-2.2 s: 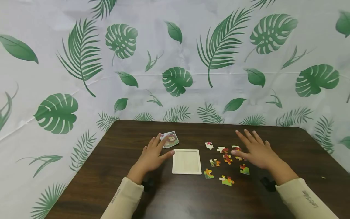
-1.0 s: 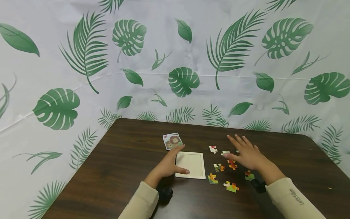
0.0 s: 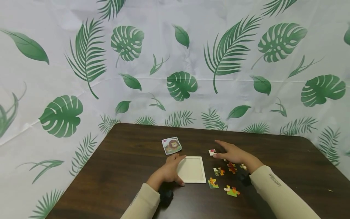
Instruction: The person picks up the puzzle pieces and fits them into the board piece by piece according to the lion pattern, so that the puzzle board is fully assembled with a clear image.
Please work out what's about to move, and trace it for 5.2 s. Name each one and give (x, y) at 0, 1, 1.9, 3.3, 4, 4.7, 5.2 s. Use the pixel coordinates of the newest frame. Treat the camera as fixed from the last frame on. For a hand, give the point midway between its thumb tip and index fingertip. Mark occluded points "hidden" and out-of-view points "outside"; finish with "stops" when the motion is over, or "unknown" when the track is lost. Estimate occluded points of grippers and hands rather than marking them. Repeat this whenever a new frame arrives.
white corner puzzle piece with pink mark: (212, 152) (213, 152) (213, 152) (201, 156) (187, 159) (182, 161) (182, 160)
right hand: (216, 147) (214, 153) (215, 154) (203, 157) (189, 162) (184, 164) (183, 163)

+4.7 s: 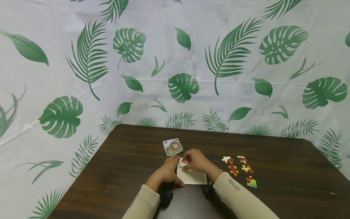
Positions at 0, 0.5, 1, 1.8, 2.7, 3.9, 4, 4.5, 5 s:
right hand: (185, 165) (185, 164) (185, 165) (184, 164) (195, 154) (226, 153) (227, 154) (227, 157) (228, 159)

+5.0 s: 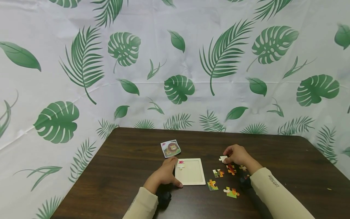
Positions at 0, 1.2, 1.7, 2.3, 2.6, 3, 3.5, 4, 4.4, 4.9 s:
white edge puzzle piece with red-brown mane: (225, 159) (224, 158) (221, 156) (214, 156) (208, 157) (199, 159) (193, 160) (189, 161) stops
right hand: (226, 159) (226, 157) (224, 155) (217, 154) (211, 155) (203, 157) (198, 157) (193, 158) (192, 160) (191, 161)

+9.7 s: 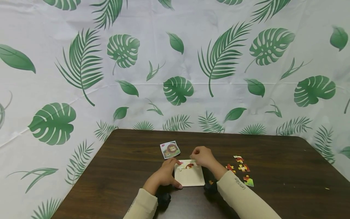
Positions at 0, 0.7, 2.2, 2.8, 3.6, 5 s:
corner puzzle piece with green leaf and mane: (238, 159) hidden (238, 158) (239, 158) (229, 155) (202, 160)
right hand: (193, 156) (224, 151) (239, 158) (240, 158) (228, 154) (202, 157)

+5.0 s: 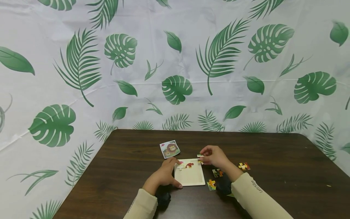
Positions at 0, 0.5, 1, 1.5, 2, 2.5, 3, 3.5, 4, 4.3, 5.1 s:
corner puzzle piece with green leaf and mane: (201, 159) (197, 161) (195, 163) stops
right hand: (201, 156) (198, 158) (196, 160) (195, 160) (196, 162) (197, 162) (197, 163) (196, 162) (195, 161) (203, 157) (215, 168)

